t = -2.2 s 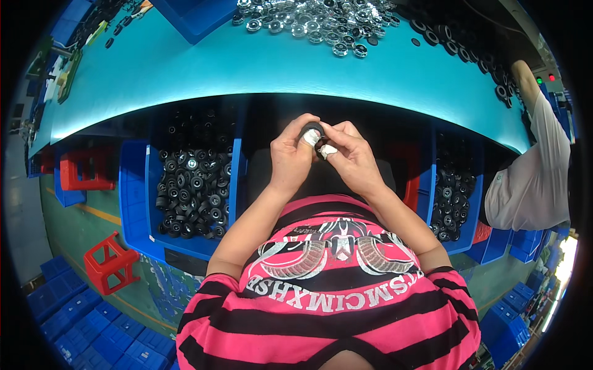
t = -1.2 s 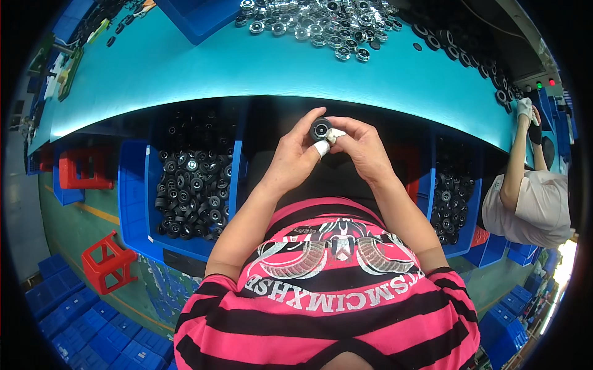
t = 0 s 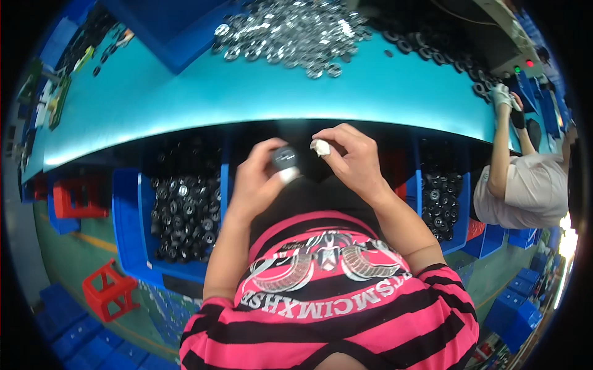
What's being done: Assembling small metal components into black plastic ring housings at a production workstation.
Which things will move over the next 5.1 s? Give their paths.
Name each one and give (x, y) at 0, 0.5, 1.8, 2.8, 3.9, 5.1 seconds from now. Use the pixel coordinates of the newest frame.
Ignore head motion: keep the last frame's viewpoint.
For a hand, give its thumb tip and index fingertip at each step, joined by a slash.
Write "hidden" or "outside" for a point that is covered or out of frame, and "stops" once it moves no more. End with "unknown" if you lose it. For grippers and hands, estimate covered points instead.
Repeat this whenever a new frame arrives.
black ring tire: hidden hidden (300, 154) (300, 151) (308, 156) (314, 153)
chrome wheel hub: hidden hidden (347, 74) (332, 147) (325, 154) hidden
left hand: (291, 171)/(284, 142) (181, 187)/(170, 171) (277, 147)/(304, 130) (300, 162)/(300, 133) (315, 171)/(308, 141) (312, 170)/(307, 148)
right hand: (322, 145)/(320, 139) (395, 42)/(397, 37) (343, 81)/(343, 68) (334, 162)/(329, 140) (328, 166)/(323, 147) (324, 164)/(320, 158)

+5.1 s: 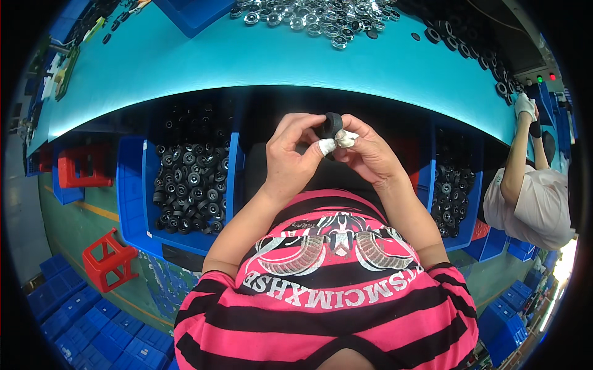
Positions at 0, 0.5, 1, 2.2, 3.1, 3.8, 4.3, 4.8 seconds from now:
black ring tire: (332, 126) (328, 132) (320, 126) (313, 123) (315, 127) (323, 130) (321, 128) (318, 126)
chrome wheel hub: hidden hidden (337, 134) (347, 124) (345, 123) hidden hidden hidden
left hand: (328, 143)/(325, 120) (326, 143)/(326, 140) (307, 128)/(319, 125) (293, 124)/(310, 118) (319, 136)/(308, 115) (327, 148)/(322, 113) (323, 145)/(321, 110) (317, 139)/(319, 106)
right hand: (342, 138)/(338, 131) (333, 140)/(333, 138) (329, 143)/(329, 128) (343, 137)/(348, 117) (345, 134)/(337, 116) (338, 132)/(329, 128) (337, 133)/(328, 129) (333, 136)/(323, 136)

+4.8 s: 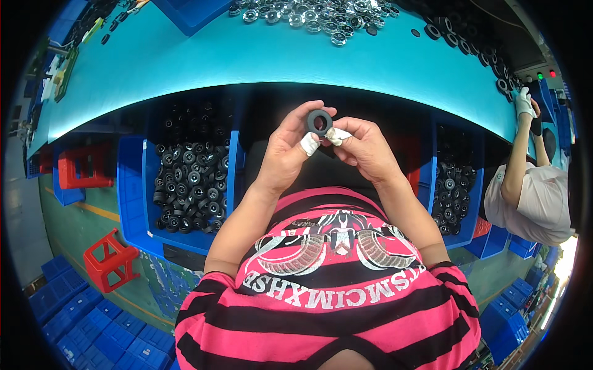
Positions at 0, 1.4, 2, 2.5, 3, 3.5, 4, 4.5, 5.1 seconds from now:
chrome wheel hub: hidden hidden (333, 126) (327, 128) (338, 119) (342, 117) (326, 128) (317, 130) (318, 135)
left hand: (318, 135)/(319, 102) (329, 146)/(320, 111) (325, 141)/(316, 112) (325, 144)/(320, 110) (328, 146)/(321, 110) (323, 144)/(317, 109) (324, 147)/(321, 111) (318, 131)/(319, 113) (321, 133)/(323, 117)
right hand: (334, 132)/(324, 132) (335, 135)/(322, 126) (333, 137)/(331, 116) (330, 138)/(328, 118) (340, 134)/(339, 109) (353, 122)/(340, 106) (332, 141)/(330, 119) (332, 142)/(327, 117) (326, 145)/(320, 123)

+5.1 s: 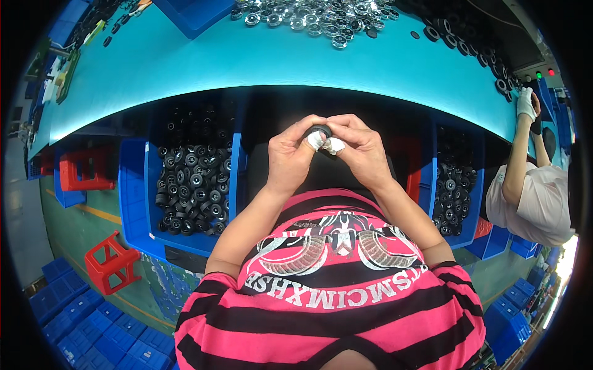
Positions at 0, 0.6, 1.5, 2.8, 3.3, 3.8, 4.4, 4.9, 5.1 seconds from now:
black ring tire: (318, 134) (316, 129) (324, 132) (319, 131) (320, 133) (319, 134) (329, 142) (339, 138) (326, 134)
chrome wheel hub: (320, 137) (318, 131) (325, 132) (320, 132) (321, 134) (319, 134) (331, 144) stops
left hand: (322, 135)/(325, 119) (317, 127)/(319, 113) (319, 143)/(325, 115) (321, 144)/(319, 117) (318, 149)/(320, 120) (325, 147)/(323, 119) (328, 154)/(332, 128) (334, 148)/(337, 121) (334, 146)/(330, 122)
right hand: (327, 147)/(321, 125) (327, 141)/(321, 123) (327, 132)/(322, 122) (325, 136)/(320, 126) (325, 137)/(320, 129) (337, 129)/(326, 132) (334, 145)/(330, 138) (342, 136)/(326, 135) (340, 131)/(327, 123)

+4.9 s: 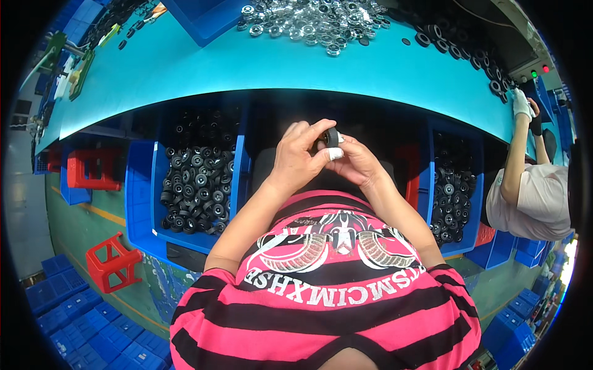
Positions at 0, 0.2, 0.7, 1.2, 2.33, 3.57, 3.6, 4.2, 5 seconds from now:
black ring tire: (332, 138) (321, 135) (320, 143) (312, 139) (312, 135) (305, 124) (305, 121) (311, 49) (226, 117)
chrome wheel hub: (323, 143) (323, 143) (322, 143) (312, 139) (312, 135) (305, 124) (305, 121) (311, 49) (226, 117)
left hand: (327, 147)/(329, 121) (327, 145)/(323, 123) (319, 149)/(322, 128) (324, 153)/(317, 129) (318, 148)/(317, 123) (325, 140)/(308, 108) (326, 137)/(308, 104) (327, 61)/(312, 39) (232, 127)/(223, 103)
right hand: (335, 136)/(320, 136) (334, 132)/(322, 125) (327, 143)/(319, 135) (328, 139)/(318, 133) (330, 132)/(315, 131) (325, 161)/(324, 157) (325, 162)/(323, 158) (340, 186)/(338, 182) (338, 157)/(336, 152)

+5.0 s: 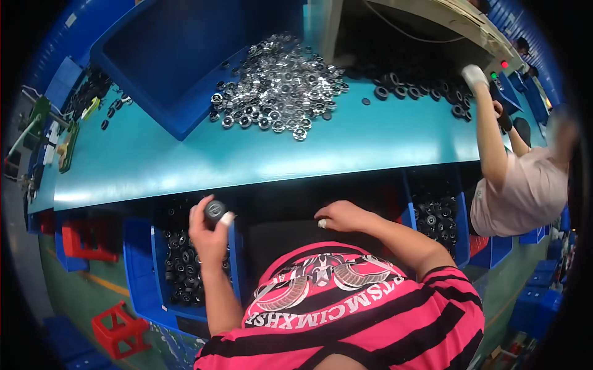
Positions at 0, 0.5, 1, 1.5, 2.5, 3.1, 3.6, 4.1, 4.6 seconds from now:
black ring tire: hidden hidden (313, 135) (296, 152) (290, 187) (287, 203) (284, 203) (288, 204) (295, 203)
chrome wheel hub: hidden hidden hidden (329, 106) (322, 182) (311, 198) (307, 201) (307, 204) (302, 206)
left hand: (222, 219)/(210, 199) (264, 206)/(261, 190) (320, 155)/(301, 120) (312, 164)/(298, 136) (266, 181)/(294, 168) (271, 208)/(281, 188) (266, 205)/(281, 201) (271, 205)/(282, 204) (294, 208)/(295, 191)
right hand: (322, 224)/(318, 219) (369, 71)/(365, 55) (327, 141)/(308, 120) (329, 117)/(324, 103) (327, 189)/(319, 171) (317, 205)/(309, 190) (308, 211)/(304, 192) (304, 215)/(305, 193) (308, 211)/(304, 198)

